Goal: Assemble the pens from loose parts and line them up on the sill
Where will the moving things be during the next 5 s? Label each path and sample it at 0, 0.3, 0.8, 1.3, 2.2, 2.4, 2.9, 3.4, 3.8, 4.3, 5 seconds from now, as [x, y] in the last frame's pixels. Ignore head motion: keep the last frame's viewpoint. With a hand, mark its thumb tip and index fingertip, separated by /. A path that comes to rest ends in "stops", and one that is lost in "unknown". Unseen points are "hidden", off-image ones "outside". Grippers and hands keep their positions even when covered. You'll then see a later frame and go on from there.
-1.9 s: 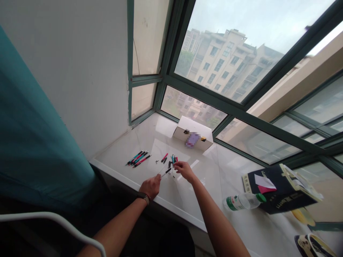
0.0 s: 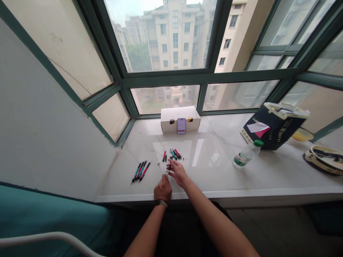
white pen with black grip: [168, 172] [168, 173] [169, 173] [169, 173] [169, 174] [170, 173] [171, 172] [141, 169] [143, 167] [144, 171] [144, 171]
left hand: [167, 179]/[167, 177] [167, 179]/[167, 177] [167, 179]/[167, 177] [167, 179]/[167, 177] [168, 179]/[168, 177] [168, 179]/[168, 177] [168, 179]/[169, 177] [139, 171]/[138, 171] [140, 173]/[137, 172] [160, 172]/[159, 170] [173, 170]/[170, 172]
right hand: [171, 161]/[169, 162] [172, 163]/[172, 164] [172, 162]/[172, 164] [173, 162]/[172, 163] [173, 162]/[173, 164] [174, 161]/[173, 163] [198, 174]/[199, 167] stops

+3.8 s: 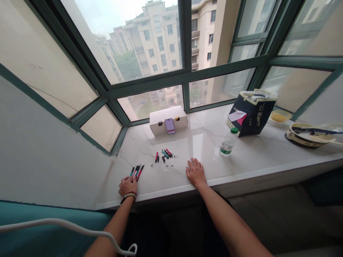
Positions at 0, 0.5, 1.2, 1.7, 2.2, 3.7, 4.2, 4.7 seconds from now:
left hand: [134, 176]/[133, 176] [152, 172]/[151, 170] [165, 168]/[163, 171] [161, 174]/[160, 175] [161, 179]/[161, 181] [163, 156]/[160, 160] [166, 163]/[168, 162] [164, 162]/[164, 160]

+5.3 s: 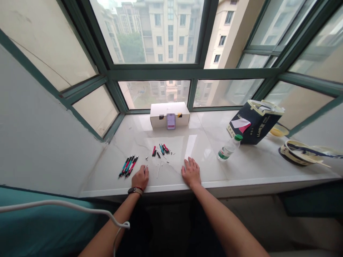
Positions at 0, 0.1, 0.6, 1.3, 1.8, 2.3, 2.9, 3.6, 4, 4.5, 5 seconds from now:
white pen barrel with black end: hidden hidden hidden [151, 168] [151, 168] [151, 169] [151, 168] [151, 167] [151, 167] [151, 170] outside
left hand: [147, 168]/[146, 168] [149, 168]/[147, 169] [144, 166]/[145, 167] [151, 170]/[152, 170] [151, 170]/[152, 170] [151, 170]/[152, 171] [151, 170]/[152, 170] [150, 169]/[152, 170] [150, 169]/[152, 170] [152, 173]/[154, 175] outside
right hand: [184, 167]/[185, 160] [184, 167]/[185, 160] [177, 154]/[175, 152] [156, 163]/[156, 163] [153, 165]/[151, 166] [153, 166]/[150, 161] [162, 164]/[161, 165] [163, 160]/[161, 164] [161, 161]/[160, 161] [186, 193]/[188, 190] outside/[158, 255]

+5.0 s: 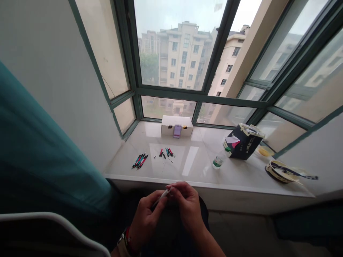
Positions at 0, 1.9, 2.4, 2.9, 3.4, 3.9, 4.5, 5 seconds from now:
white pen barrel with black end: [163, 195] [134, 217] [147, 183] [158, 183] [153, 183] [149, 191] [145, 188] [153, 192]
left hand: [168, 200]/[173, 191] [134, 222]/[136, 216] [148, 184]/[151, 181] [159, 184]/[161, 180] [153, 182]/[157, 182] [149, 190]/[155, 189] [145, 187]/[150, 185] [153, 192]/[156, 187]
right hand: [173, 189]/[172, 186] [170, 167]/[169, 167] [172, 166]/[174, 168] [173, 165]/[174, 168] [173, 165]/[174, 168] [172, 161]/[172, 160] stops

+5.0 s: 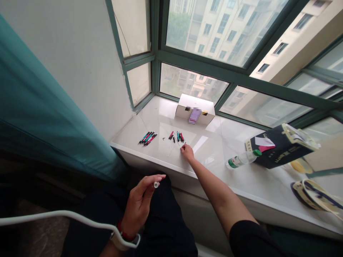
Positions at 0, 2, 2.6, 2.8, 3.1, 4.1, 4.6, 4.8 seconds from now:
white pen barrel with black end: [156, 185] [160, 180] [163, 171] [165, 171] [165, 173] [165, 170] [162, 167] [161, 168]
thin pen refill: hidden [178, 143] [176, 144] [174, 148] [171, 153] [168, 163] [165, 161] [165, 160]
left hand: [156, 185]/[160, 179] [158, 183]/[164, 180] [162, 175]/[167, 173] [165, 175]/[169, 174] [165, 177]/[169, 173] [164, 175]/[168, 172] [161, 171]/[165, 170] [160, 171]/[165, 170]
right hand: [182, 148]/[182, 149] [178, 144]/[180, 142] [177, 149]/[179, 152] [174, 155]/[175, 157] [170, 161]/[171, 163] [179, 145]/[178, 146] [170, 141]/[170, 141] [163, 140]/[164, 140]

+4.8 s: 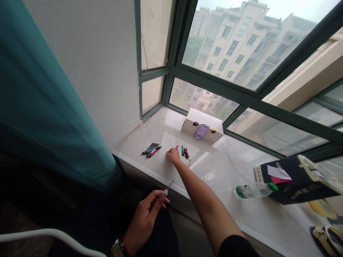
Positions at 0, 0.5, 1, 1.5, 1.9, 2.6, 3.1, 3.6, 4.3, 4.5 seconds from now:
white pen barrel with black end: [165, 193] [162, 193] [170, 199] [172, 209] [171, 213] [170, 216] [168, 214] [164, 207] [163, 199] [163, 198]
thin pen refill: [170, 185] [166, 184] [175, 190] [176, 197] [176, 201] [174, 202] [173, 200] [168, 195] [167, 190] [168, 188]
left hand: [164, 198]/[168, 196] [160, 198]/[164, 195] [170, 207]/[174, 201] [171, 215]/[174, 208] [169, 218]/[173, 211] [169, 222]/[172, 212] [167, 224]/[171, 211] [162, 219]/[166, 210] [161, 208]/[165, 201] [162, 207]/[165, 201]
right hand: [167, 154]/[168, 155] [169, 156]/[169, 158] [183, 179]/[180, 181] [188, 189]/[185, 190] [188, 190]/[186, 192] [184, 198]/[182, 199] [179, 203]/[175, 203] [186, 180]/[182, 181] [180, 156]/[182, 155] [179, 157]/[179, 153]

